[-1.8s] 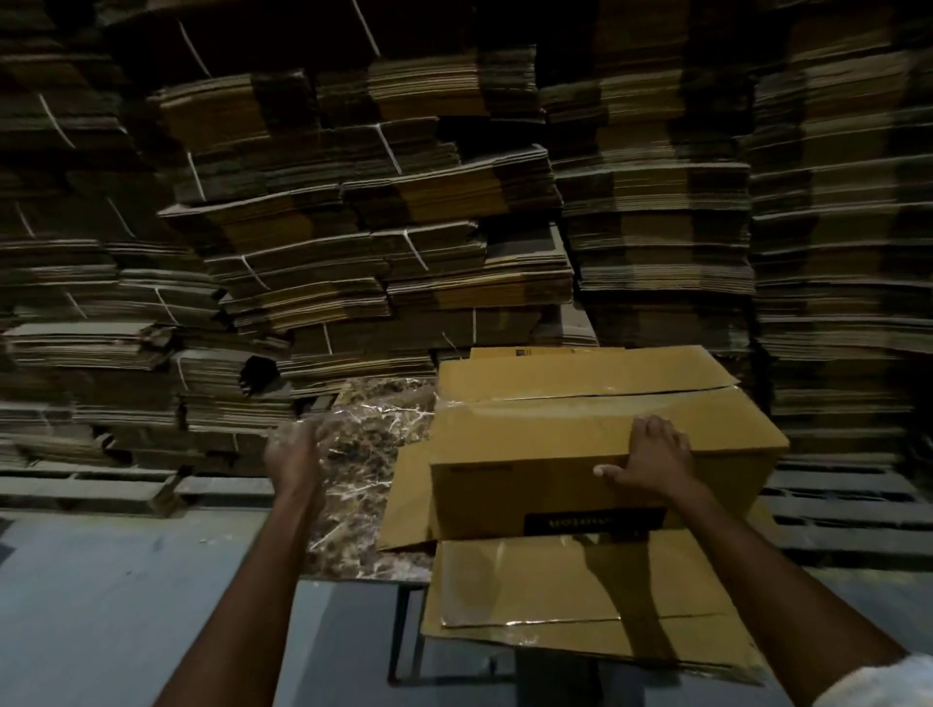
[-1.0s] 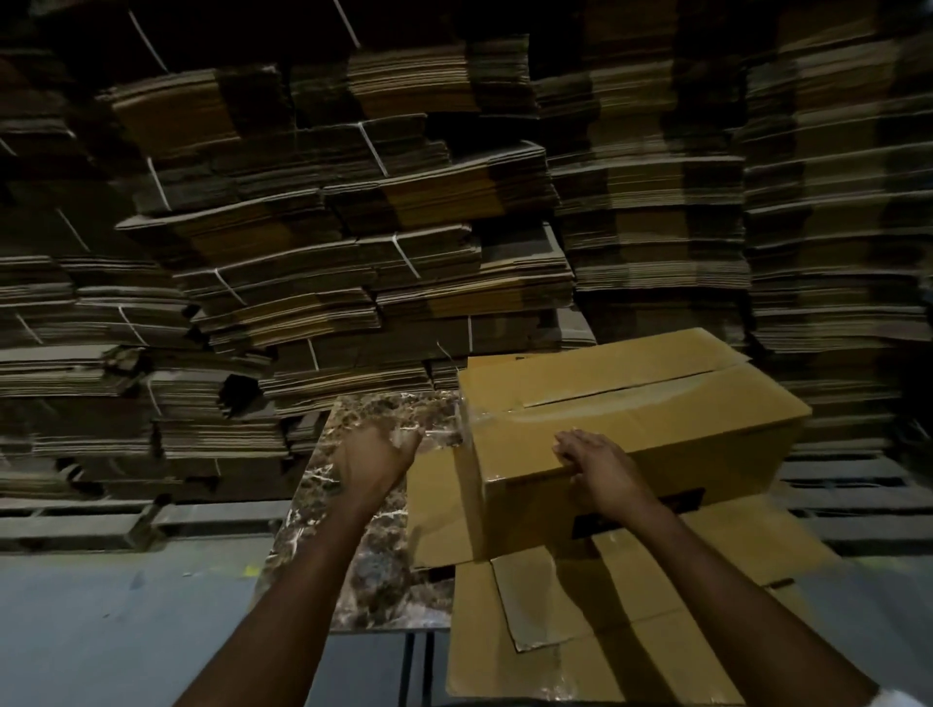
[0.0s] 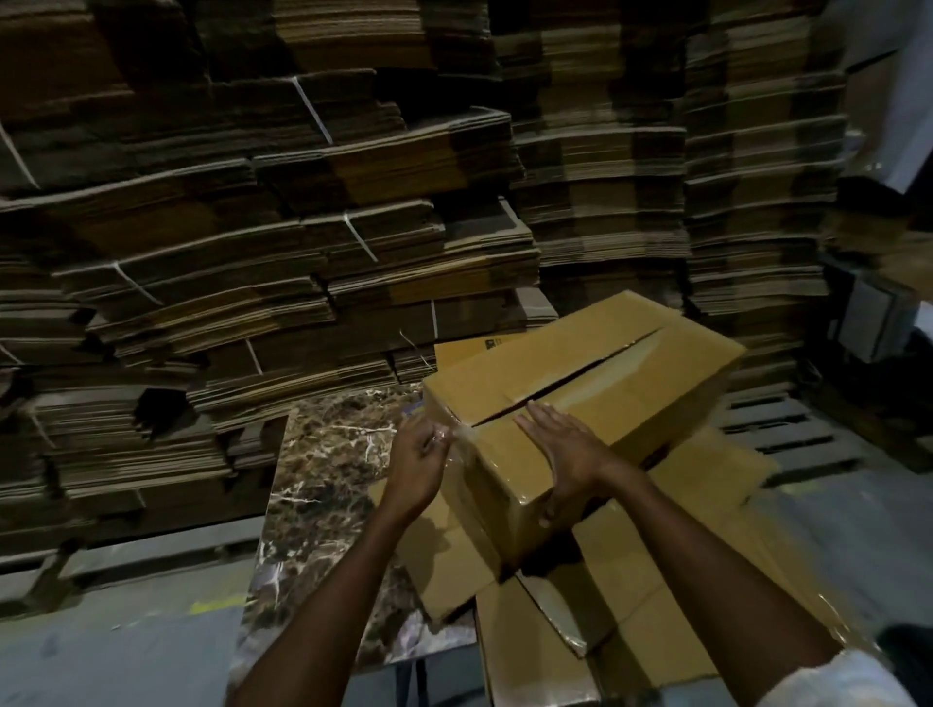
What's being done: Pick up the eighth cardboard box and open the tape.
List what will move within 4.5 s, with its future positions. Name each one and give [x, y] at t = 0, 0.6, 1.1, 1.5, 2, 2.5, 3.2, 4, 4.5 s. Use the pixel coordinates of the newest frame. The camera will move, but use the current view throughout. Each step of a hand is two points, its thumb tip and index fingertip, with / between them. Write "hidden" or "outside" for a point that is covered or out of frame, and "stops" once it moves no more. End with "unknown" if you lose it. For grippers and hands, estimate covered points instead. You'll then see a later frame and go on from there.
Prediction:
brown Crompton cardboard box: [583, 415] [550, 406] [543, 388] [528, 387] [522, 398] [538, 398] [570, 405] [568, 403] [581, 392]
strip of clear packing tape: [449, 439] [454, 449] [484, 446] [454, 472] [428, 466] [500, 474] [525, 511] [532, 510] [601, 464]
left hand: [450, 425]/[445, 448] [446, 461]/[450, 442] [474, 451]/[476, 436] [462, 481]/[459, 450] [372, 442]/[391, 446] [434, 452]/[437, 433] [486, 460]/[466, 465] [490, 445]/[486, 426] [536, 466]/[528, 428]
right hand: [537, 516]/[516, 406] [471, 501]/[491, 425] [518, 465]/[516, 411] [483, 461]/[475, 421] [471, 454]/[478, 445] [513, 452]/[519, 440] [485, 448]/[500, 435] [479, 449]/[496, 454] [539, 458]/[537, 459]

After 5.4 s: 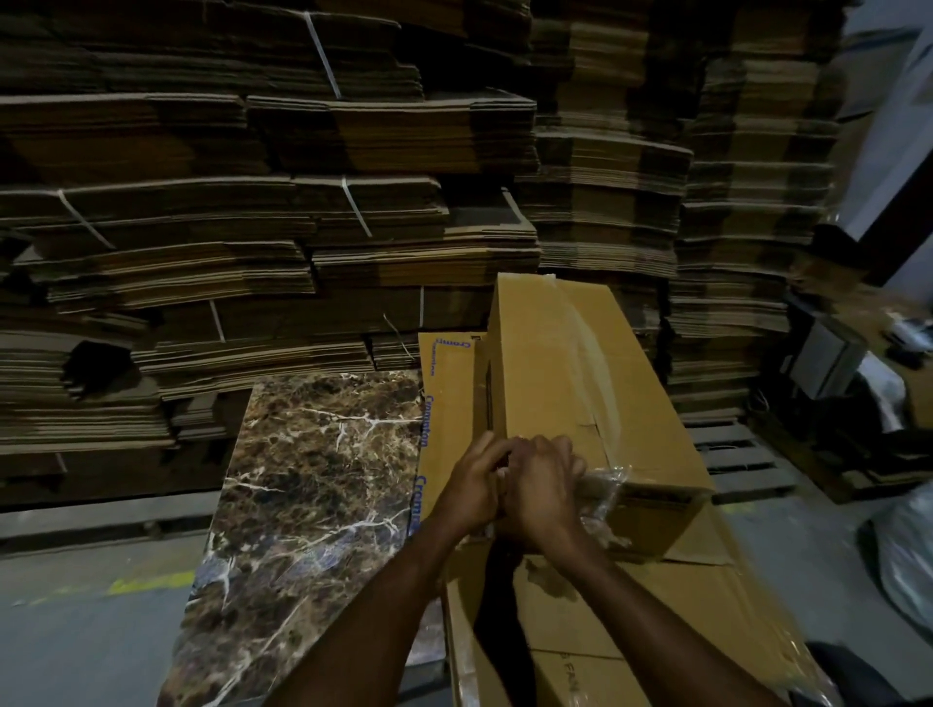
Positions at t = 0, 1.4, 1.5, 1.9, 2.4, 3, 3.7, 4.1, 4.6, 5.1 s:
brown Crompton cardboard box: [590, 413] [588, 412] [587, 412] [583, 414] [572, 421] [568, 416] [555, 405] stops
strip of clear packing tape: [601, 503] [611, 513] [621, 517] [613, 499] [655, 528] [696, 515] [717, 614] [705, 634] [675, 697] outside
left hand: [514, 472]/[525, 440] [515, 506]/[528, 432] [534, 504]/[531, 436] [564, 496]/[553, 447] [565, 510]/[581, 460] [567, 504]/[567, 424] [546, 485]/[564, 456] [699, 559]/[668, 550] [643, 607]/[643, 604] outside/[584, 664]
right hand: [508, 464]/[507, 458] [593, 562]/[594, 545] [612, 548]/[613, 551] [596, 479]/[626, 519] [660, 524]/[668, 562] [728, 490]/[689, 492] [712, 608]/[711, 589] [705, 545]/[701, 571] [714, 657]/[632, 609] outside

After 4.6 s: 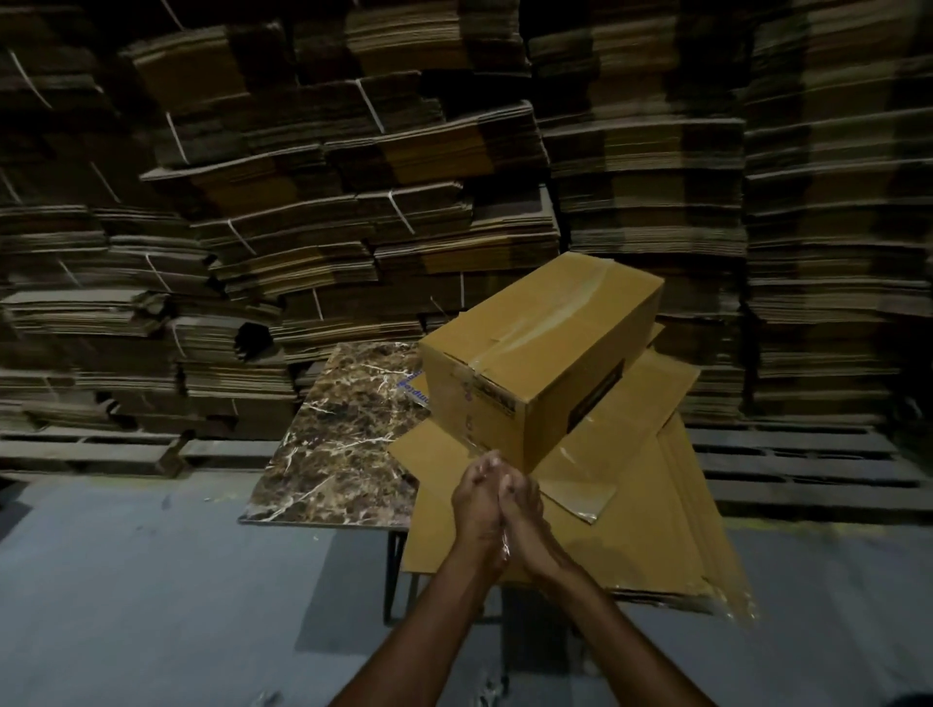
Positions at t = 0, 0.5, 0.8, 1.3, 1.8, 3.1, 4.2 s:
strip of clear packing tape: [501, 518] [474, 515] [468, 521] [426, 602] [475, 635] hidden hidden
left hand: [496, 461]/[504, 465] [430, 503]/[439, 484] [440, 530]/[446, 491] [411, 512]/[422, 527] [421, 532]/[416, 545] [520, 314]/[512, 305] [509, 429]/[521, 405]
right hand: [500, 470]/[492, 464] [467, 528]/[493, 505] [460, 502]/[449, 495] [416, 599]/[407, 591] [485, 649]/[490, 640] [507, 381]/[565, 337] [553, 389]/[598, 392]

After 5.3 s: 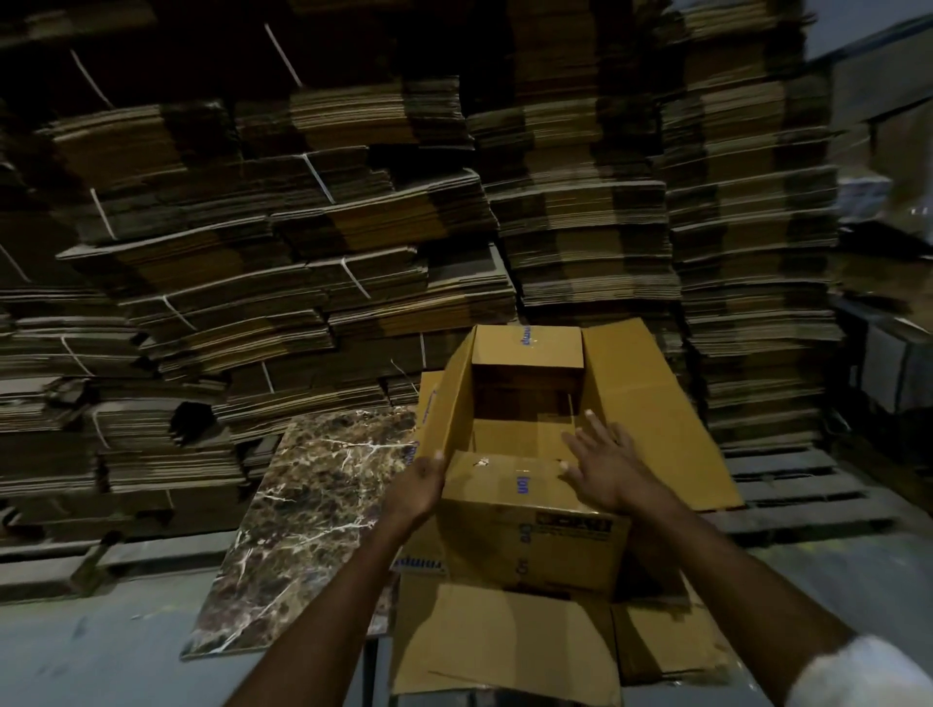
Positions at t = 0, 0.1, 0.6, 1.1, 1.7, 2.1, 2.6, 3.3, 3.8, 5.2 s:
brown Crompton cardboard box: [532, 459] [532, 461] [529, 475] [520, 487] [498, 482] [514, 486] [520, 495] [458, 474] [392, 501] outside
left hand: [443, 444]/[446, 473] [426, 440]/[445, 468] [479, 506]/[470, 503] [458, 537]/[475, 513] [457, 549]/[455, 532] [413, 541]/[404, 528] [404, 553]/[403, 544] [418, 325]/[428, 345] [410, 333]/[402, 321] outside/[776, 639]
right hand: [563, 462]/[570, 429] [560, 455]/[576, 454] [594, 532]/[581, 498] [508, 575]/[543, 588] [536, 514]/[537, 502] [505, 483]/[531, 473] [668, 429]/[737, 402] [638, 433]/[630, 425] [617, 572]/[621, 510] outside

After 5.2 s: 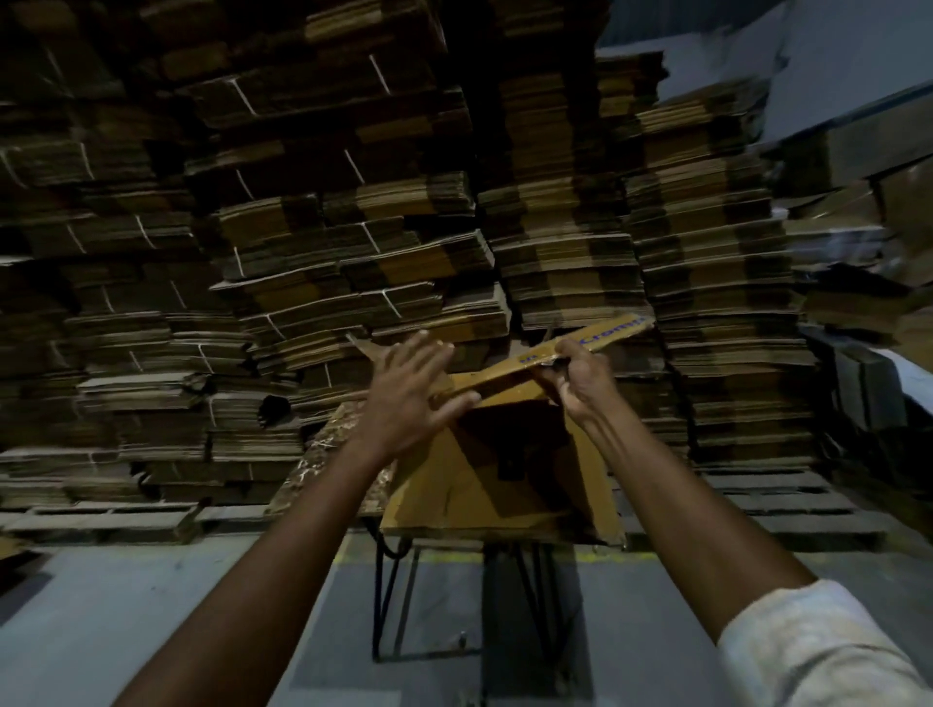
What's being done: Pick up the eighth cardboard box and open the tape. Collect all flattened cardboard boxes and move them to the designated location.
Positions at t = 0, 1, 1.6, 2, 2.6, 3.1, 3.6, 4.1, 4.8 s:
brown Crompton cardboard box: [503, 372] [488, 438] [485, 427] [489, 435] [490, 434] [491, 436] [486, 399] [486, 374] [503, 392]
stack of flattened cardboard boxes: [499, 466] [499, 466] [499, 466] [499, 466] [517, 476] [514, 479] [508, 446] [506, 419] [508, 431]
left hand: [467, 391]/[446, 339] [427, 504]/[444, 492] [419, 499]/[428, 480] [428, 525]/[412, 491] [424, 501]/[406, 492] [415, 499]/[395, 512] [401, 423]/[398, 441] [397, 388]/[398, 391] [384, 396]/[390, 399]
right hand: [549, 345]/[550, 345] [559, 482]/[567, 485] [549, 490]/[561, 494] [553, 511]/[580, 520] [554, 491]/[599, 509] [546, 491]/[565, 508] [558, 412]/[565, 425] [572, 375]/[572, 382] [608, 387]/[609, 395]

